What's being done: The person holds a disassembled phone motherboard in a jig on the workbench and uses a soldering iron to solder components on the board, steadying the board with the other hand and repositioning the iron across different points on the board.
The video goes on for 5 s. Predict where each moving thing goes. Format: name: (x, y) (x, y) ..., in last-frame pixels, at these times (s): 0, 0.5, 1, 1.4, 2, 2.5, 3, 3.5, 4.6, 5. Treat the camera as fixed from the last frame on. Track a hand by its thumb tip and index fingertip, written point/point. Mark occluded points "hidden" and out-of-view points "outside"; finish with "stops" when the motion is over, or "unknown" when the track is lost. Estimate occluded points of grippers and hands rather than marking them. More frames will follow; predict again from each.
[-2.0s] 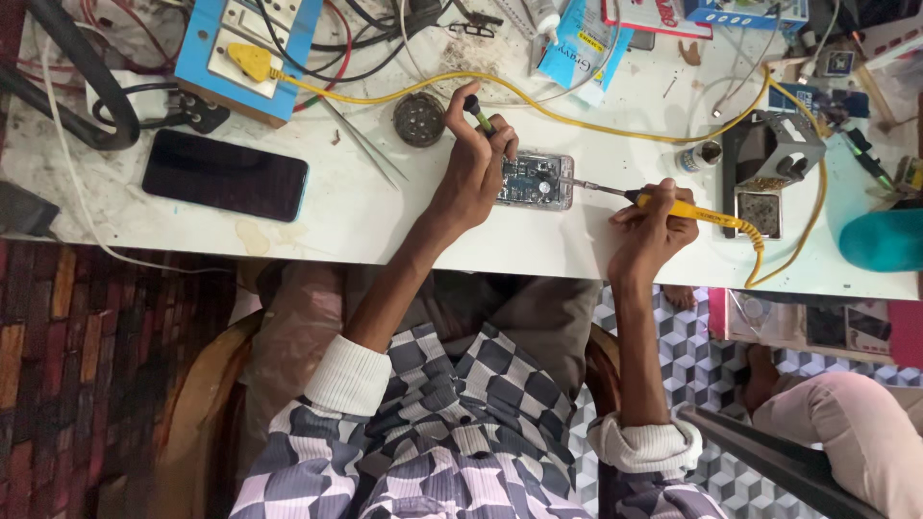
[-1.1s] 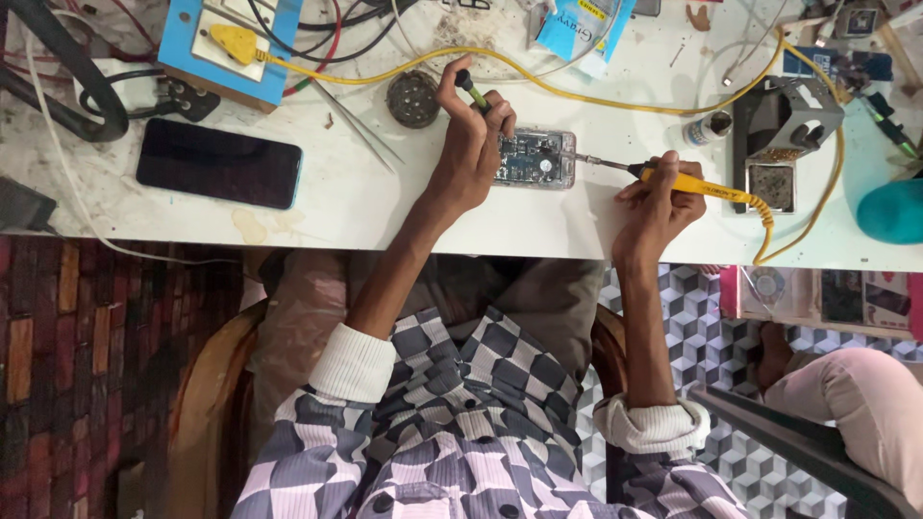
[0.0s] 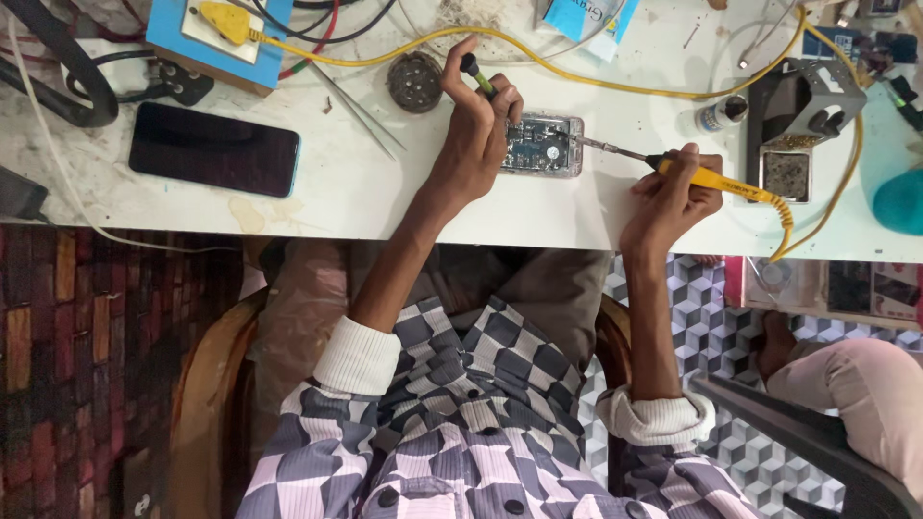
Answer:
right hand: (697, 146)/(673, 170) (697, 144)/(671, 163) (701, 142)/(669, 161) (696, 141)/(668, 156) (685, 139)/(659, 158) (693, 143)/(666, 161) (692, 141)/(665, 156) (694, 143)/(669, 154) (681, 140)/(658, 157) (685, 144)/(663, 165)

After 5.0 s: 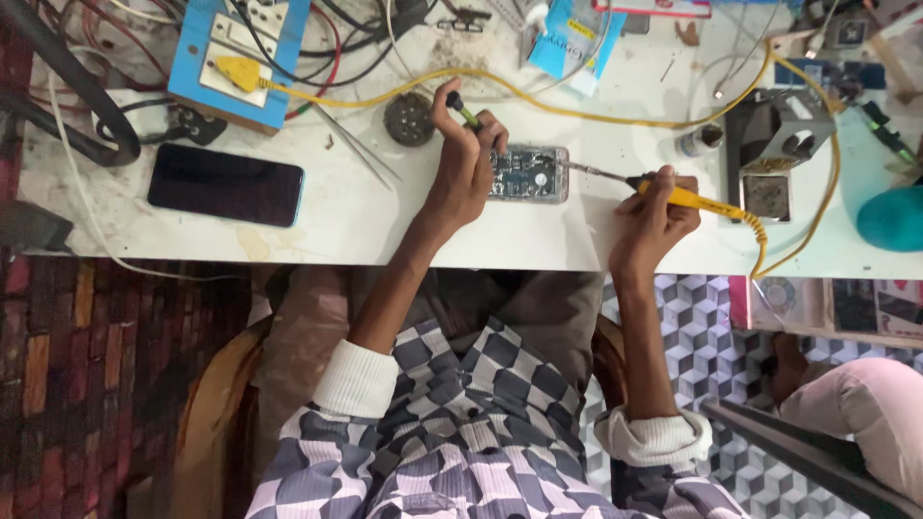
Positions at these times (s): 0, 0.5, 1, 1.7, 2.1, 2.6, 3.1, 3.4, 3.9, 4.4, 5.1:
green and black screwdriver: (470, 120) (491, 136) (485, 125) (500, 119) (504, 135) (552, 295) (570, 397) (558, 437) (437, 166) (490, 115) (479, 132)
left hand: (482, 133)/(468, 88) (498, 142)/(493, 127) (505, 123)/(489, 116) (512, 115)/(517, 105) (516, 136)/(510, 105) (570, 237)/(559, 258) (702, 512)/(698, 507) outside (458, 155)/(471, 141) (507, 114)/(485, 68) (491, 120)/(484, 95)

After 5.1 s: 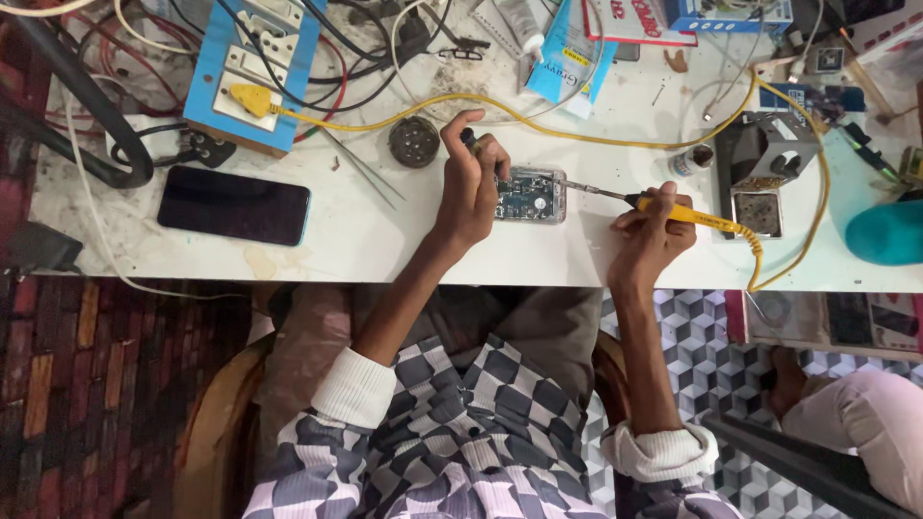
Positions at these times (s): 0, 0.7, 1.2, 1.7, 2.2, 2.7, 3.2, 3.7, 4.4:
left hand: (492, 142)/(484, 117) (489, 146)/(477, 123) (496, 152)/(476, 116) (493, 149)/(467, 110) stops

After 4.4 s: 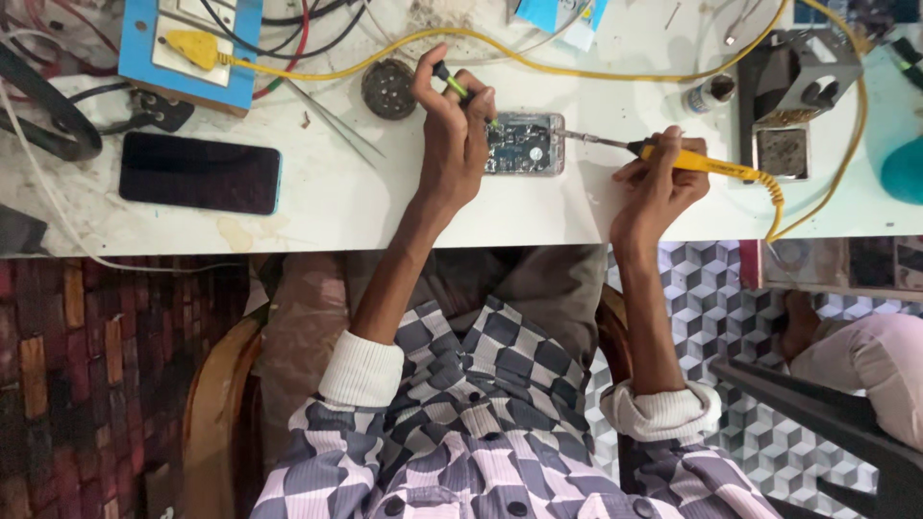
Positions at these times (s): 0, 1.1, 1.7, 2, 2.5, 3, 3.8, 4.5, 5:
yellow soldering iron: (660, 154) (661, 153) (665, 155) (665, 151) (662, 150) (680, 153) (687, 154) stops
green and black screwdriver: (459, 89) (467, 92) (462, 91) (471, 95) (478, 99) (471, 96) hidden hidden hidden
left hand: (485, 95)/(449, 50) (484, 105)/(453, 52) (484, 102)/(452, 53) (486, 103)/(461, 63) (493, 105)/(473, 68) (485, 104)/(463, 69) (533, 164)/(520, 109) (505, 155)/(493, 84) (529, 162)/(499, 98)
right hand: (679, 130)/(657, 152) (674, 129)/(658, 151) (679, 127)/(660, 154) (682, 126)/(662, 149) (676, 123)/(654, 146) (707, 129)/(680, 149) (716, 135)/(687, 145) (716, 138)/(695, 148) (721, 140)/(694, 148)

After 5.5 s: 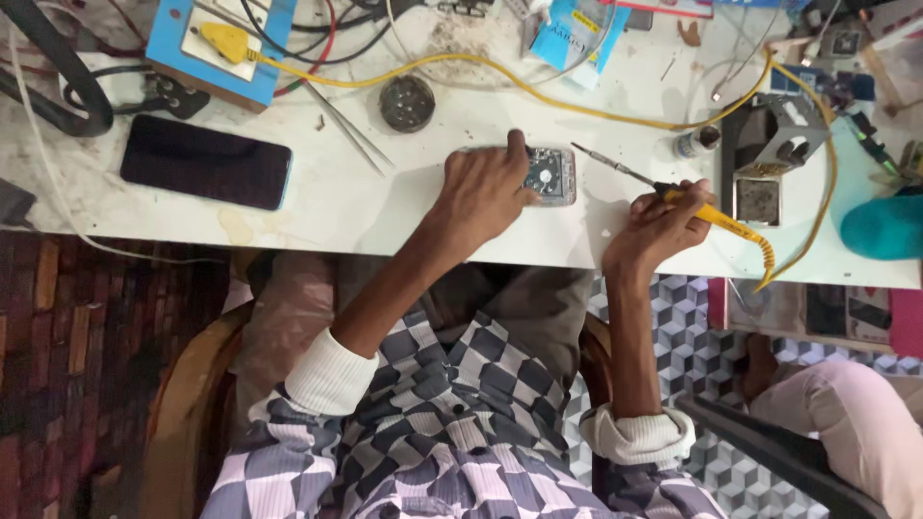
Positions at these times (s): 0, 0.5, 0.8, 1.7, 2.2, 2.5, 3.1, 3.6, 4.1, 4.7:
yellow soldering iron: (678, 199) (675, 195) (675, 195) (672, 196) (672, 196) (670, 195) (665, 195) (672, 191) (651, 196) (653, 198)
green and black screwdriver: hidden (475, 112) (490, 100) (505, 107) (476, 118) (476, 100) (507, 126) (480, 122) (499, 121) (490, 121)
left hand: (535, 194)/(517, 127) (490, 99)/(463, 48) (506, 102)/(481, 40) (518, 112)/(515, 60) (487, 115)/(475, 81) (487, 94)/(477, 56) (509, 131)/(509, 90) (493, 122)/(486, 89) (514, 123)/(511, 85) (503, 118)/(496, 84)
right hand: (707, 187)/(680, 194) (707, 187)/(677, 184) (707, 186)/(678, 186) (703, 184)/(678, 185) (706, 184)/(678, 187) (702, 183)/(676, 189) (698, 181)/(669, 187) (705, 184)/(676, 184) (671, 179)/(653, 193) (674, 180)/(656, 193)

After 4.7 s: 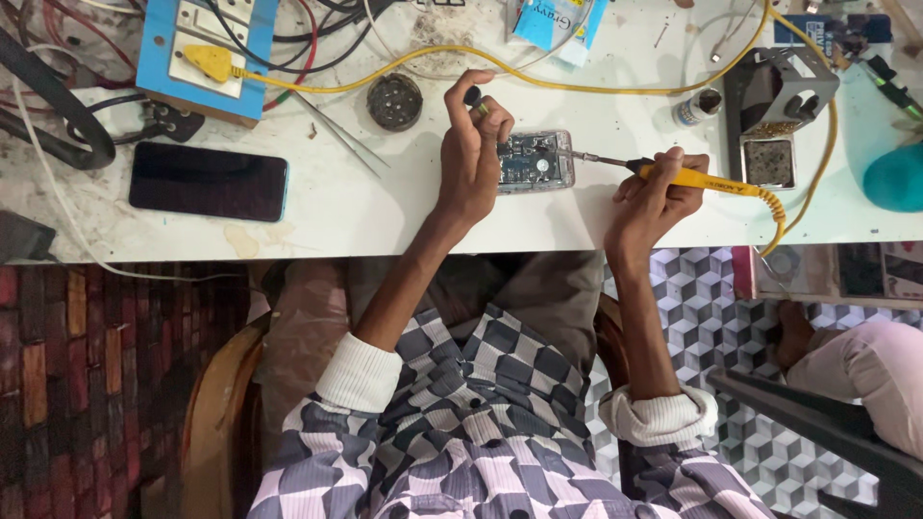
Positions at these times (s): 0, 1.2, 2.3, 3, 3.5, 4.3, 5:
right hand: (679, 151)/(662, 167) (704, 154)/(677, 165) (702, 152)/(675, 165) (698, 148)/(675, 163) (694, 148)/(672, 161) stops

